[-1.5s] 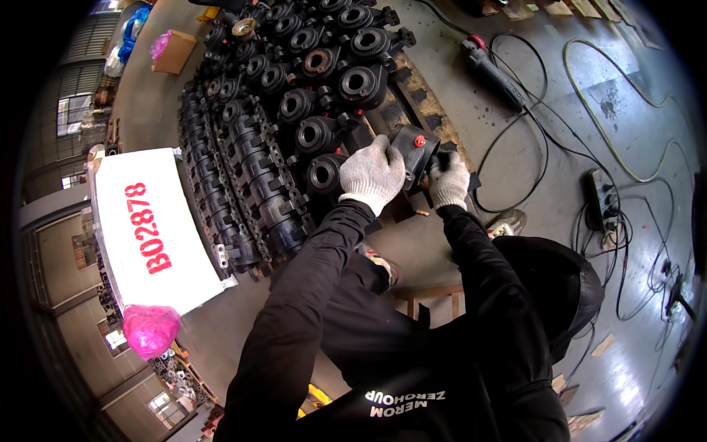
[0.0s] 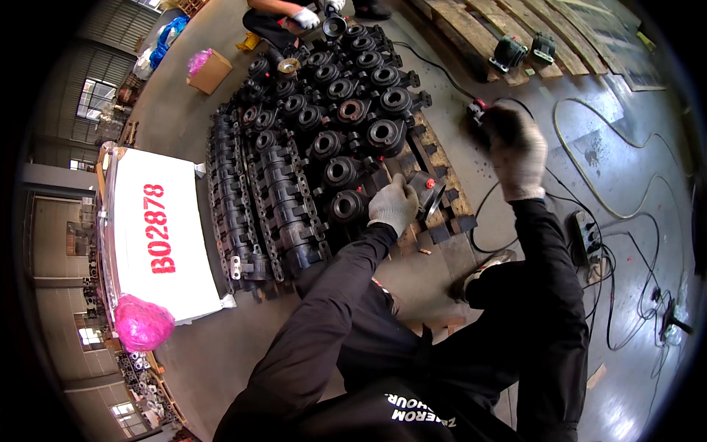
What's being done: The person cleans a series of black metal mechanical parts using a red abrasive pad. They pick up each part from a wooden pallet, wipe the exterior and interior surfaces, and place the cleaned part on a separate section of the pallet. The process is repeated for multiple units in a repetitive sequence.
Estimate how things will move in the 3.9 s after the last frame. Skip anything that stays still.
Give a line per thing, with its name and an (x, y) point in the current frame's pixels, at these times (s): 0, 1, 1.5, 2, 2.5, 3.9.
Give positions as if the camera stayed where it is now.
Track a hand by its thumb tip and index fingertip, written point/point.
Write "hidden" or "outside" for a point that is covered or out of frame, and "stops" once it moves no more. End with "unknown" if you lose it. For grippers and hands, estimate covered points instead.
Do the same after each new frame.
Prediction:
black metal rocker arm housing: (425, 197) (443, 170) (429, 173) (404, 185) (408, 187) (412, 197)
red abrasive pad: (496, 125) (558, 129) (572, 138) (545, 129) (515, 125) (432, 212)
left hand: (408, 188)/(401, 188) (446, 151)/(442, 142) (419, 157)/(413, 144) (384, 190)/(373, 180) (388, 190)/(373, 182) (406, 211)/(378, 189)
right hand: (494, 120)/(495, 112) (590, 109)/(587, 105) (609, 123)/(602, 118) (585, 105)/(576, 99) (548, 90)/(542, 88) (425, 211)/(431, 199)

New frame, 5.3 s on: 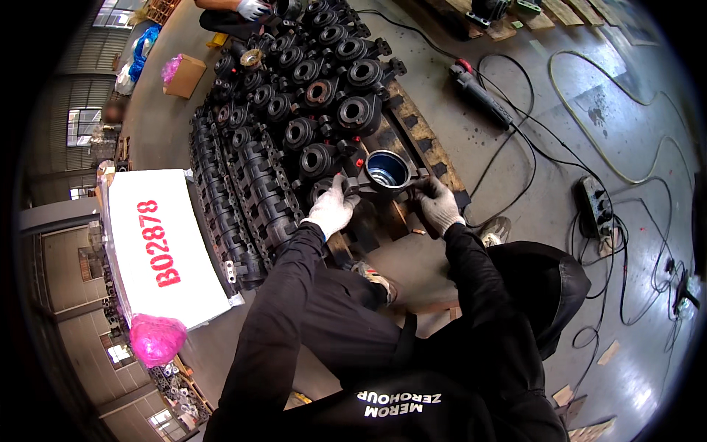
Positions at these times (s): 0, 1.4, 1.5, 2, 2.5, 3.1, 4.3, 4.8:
red abrasive pad: (423, 191) (421, 187) (416, 201) (422, 205) (438, 194) (431, 203) (430, 190) (437, 185)
left hand: (356, 197)/(337, 176) (357, 198)/(340, 178) (353, 201)/(336, 181) (354, 199)/(339, 178) (354, 197)/(342, 178) (352, 204)/(342, 185) (357, 199)/(345, 182) (353, 178)/(355, 182)
right hand: (419, 192)/(415, 183) (416, 186)/(419, 180) (412, 199)/(412, 193) (421, 208)/(420, 197) (435, 187)/(438, 181) (437, 174)/(440, 175) (429, 197)/(430, 167) (433, 192)/(436, 173)

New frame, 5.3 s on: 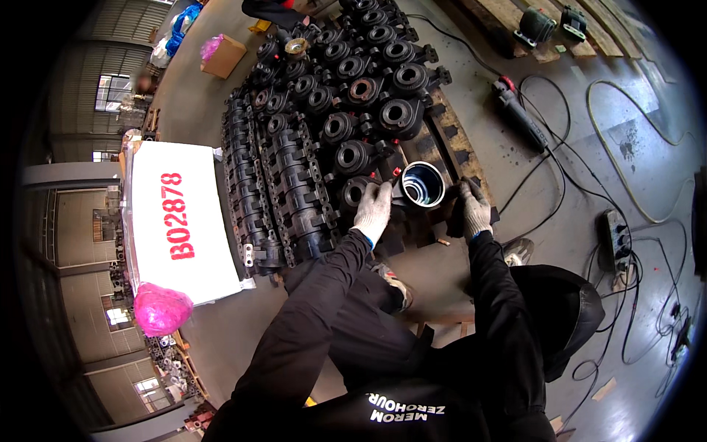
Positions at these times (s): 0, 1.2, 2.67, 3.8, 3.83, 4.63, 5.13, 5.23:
black metal rocker arm housing: (421, 186) (437, 202) (427, 226) (427, 225) (426, 226) (437, 203) (421, 225) (422, 226)
red abrasive pad: (458, 212) (447, 243) (453, 221) (486, 133) (482, 134) (435, 184) (345, 159) (344, 141)
left hand: (389, 194)/(389, 196) (424, 226)/(398, 176) (418, 243)/(435, 251) (430, 240)/(447, 246) (432, 241)/(451, 247) (447, 214)/(456, 225) (425, 248)/(432, 256) (423, 249)/(429, 256)
right hand: (462, 184)/(461, 178) (432, 261)/(438, 219) (457, 227)/(453, 204) (478, 111)/(496, 82) (479, 117)/(496, 87) (425, 169)/(420, 110) (347, 174)/(342, 123) (348, 159)/(341, 108)

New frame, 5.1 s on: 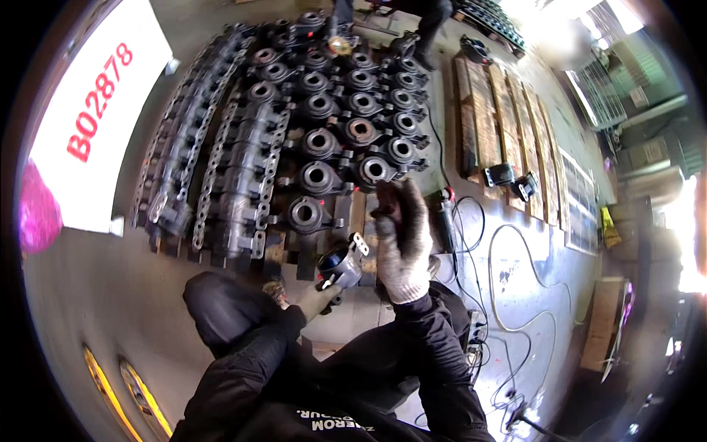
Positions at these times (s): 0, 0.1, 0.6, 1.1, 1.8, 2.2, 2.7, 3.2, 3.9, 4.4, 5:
red abrasive pad: (390, 208) (395, 194) (454, 234) (451, 245) (459, 241) (473, 235) (474, 258) (475, 282) (491, 290) (467, 270) (490, 254)
left hand: (342, 286)/(340, 294) (339, 286)/(336, 293) (317, 267)/(315, 266) (316, 232)/(297, 221) (436, 386)/(462, 399) outside outside (434, 320)/(457, 309) (436, 197)/(433, 174) (431, 250)/(436, 224) (352, 262)/(332, 248)
right hand: (384, 219)/(407, 182) (388, 207)/(411, 170) (468, 221)/(482, 197) (480, 229)/(495, 218) (497, 233)/(496, 221) (483, 232)/(482, 219) (504, 250)/(501, 237) (513, 275)/(510, 260) (522, 283)/(522, 274) (505, 265)/(499, 251) (527, 248)/(523, 232)

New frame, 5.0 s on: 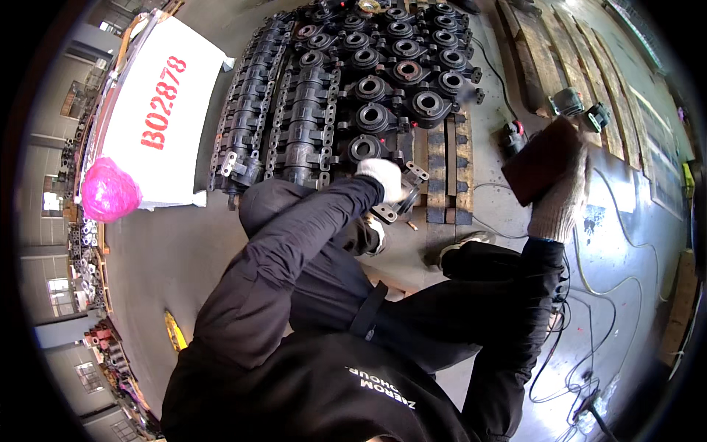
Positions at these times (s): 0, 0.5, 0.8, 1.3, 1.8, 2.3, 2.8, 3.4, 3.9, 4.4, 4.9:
black metal rocker arm housing: (404, 193) (404, 193) (402, 191) (408, 193) (412, 128) (414, 13) (419, 24) stops
red abrasive pad: (540, 161) (522, 140) (533, 152) (532, 151) (541, 180) (541, 179) (541, 172) (497, 139) (500, 140) (508, 152) (517, 166)
left hand: (406, 194)/(387, 184) (388, 222)/(370, 182) (394, 216)/(374, 173) (393, 205)/(390, 163) (401, 129)/(393, 103) (417, 24)/(386, 9) (411, 25)/(384, 8) (418, 84)/(414, 64) (445, 24)/(434, 22) (350, 139)/(347, 131) (337, 181)/(333, 170)
right hand: (578, 147)/(574, 134) (566, 124)/(559, 114) (576, 141)/(567, 131) (576, 144)/(567, 133) (577, 169)/(563, 160) (574, 160)/(565, 165) (572, 156)/(560, 159) (525, 113)/(517, 119) (527, 113)/(523, 122) unknown

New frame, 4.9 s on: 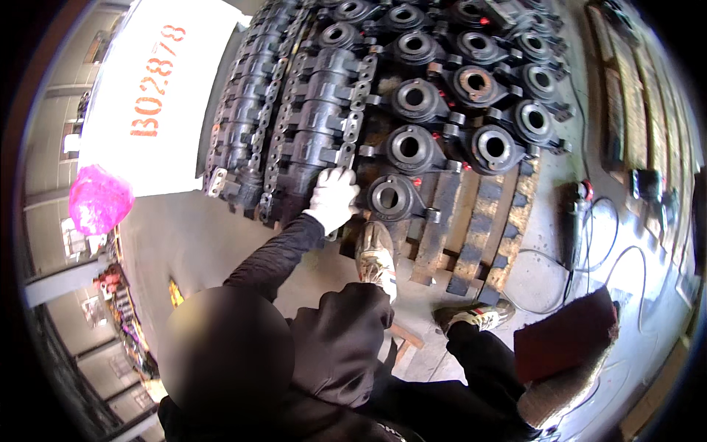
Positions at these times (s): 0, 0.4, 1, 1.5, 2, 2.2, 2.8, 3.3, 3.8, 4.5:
red abrasive pad: (575, 322) (571, 350) (600, 371) (588, 342) (501, 263) (497, 262) (520, 260) (502, 266) (507, 259) (507, 259)
black metal rocker arm housing: (390, 198) (419, 204) (497, 236) (493, 238) (488, 242) (488, 244) (494, 243) (488, 241) stops
left hand: (355, 209)/(352, 193) (389, 236)/(375, 215) (483, 224)/(480, 230) (466, 232)/(460, 233) (474, 254)/(463, 219) (474, 256)/(464, 219) (479, 252)/(468, 216) (472, 251)/(462, 216) (472, 250)/(459, 214) (465, 254)/(456, 218)

